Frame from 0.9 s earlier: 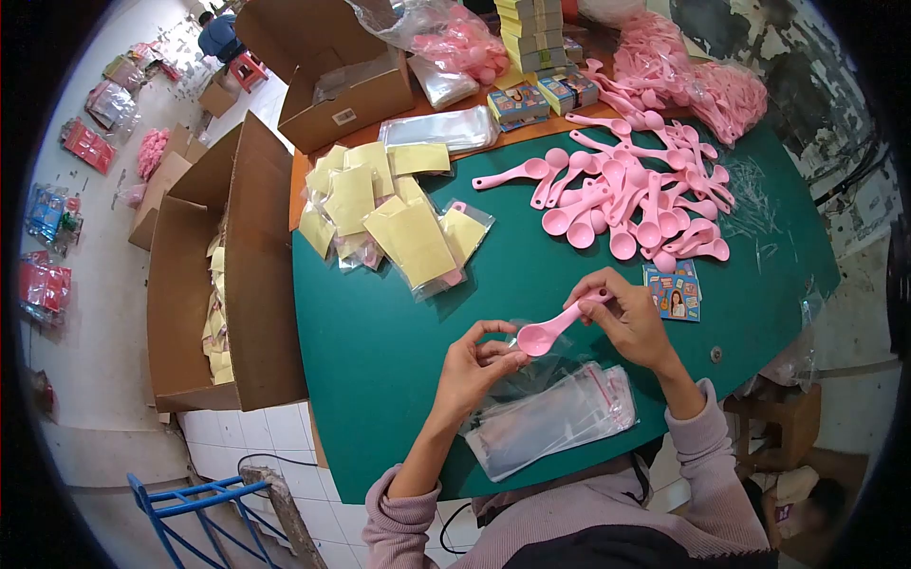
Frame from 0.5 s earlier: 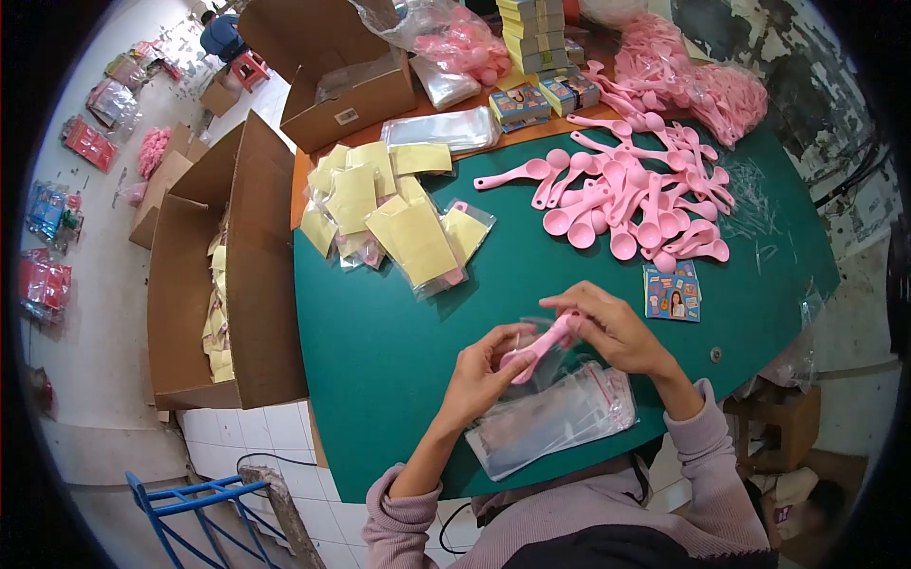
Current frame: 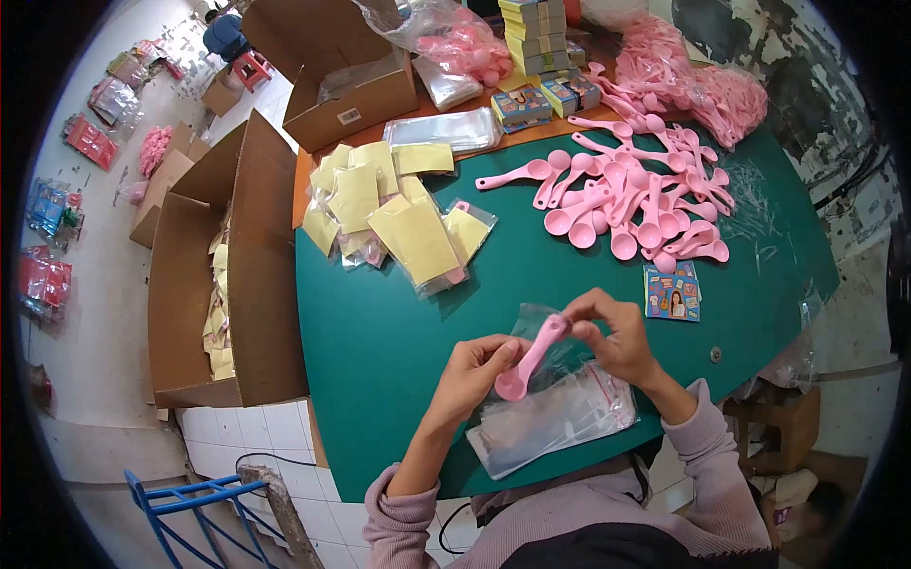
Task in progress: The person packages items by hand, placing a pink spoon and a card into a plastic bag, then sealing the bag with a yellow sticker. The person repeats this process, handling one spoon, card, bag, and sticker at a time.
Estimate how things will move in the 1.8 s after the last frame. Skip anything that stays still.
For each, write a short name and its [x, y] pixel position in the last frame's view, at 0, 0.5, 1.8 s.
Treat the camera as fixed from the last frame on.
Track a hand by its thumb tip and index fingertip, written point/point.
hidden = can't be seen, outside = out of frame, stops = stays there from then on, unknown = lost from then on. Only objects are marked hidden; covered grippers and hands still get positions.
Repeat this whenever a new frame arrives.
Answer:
pink plastic spoon: [531, 358] [488, 387] [509, 408]
clear plastic bag: [528, 353] [518, 347] [531, 402]
blue printed card: [678, 296] [681, 293] [559, 386]
left hand: [516, 343]/[531, 347] [493, 330]/[514, 334] [537, 370]/[547, 364]
right hand: [569, 332]/[566, 318] [677, 291]/[689, 269] [578, 368]/[586, 350]

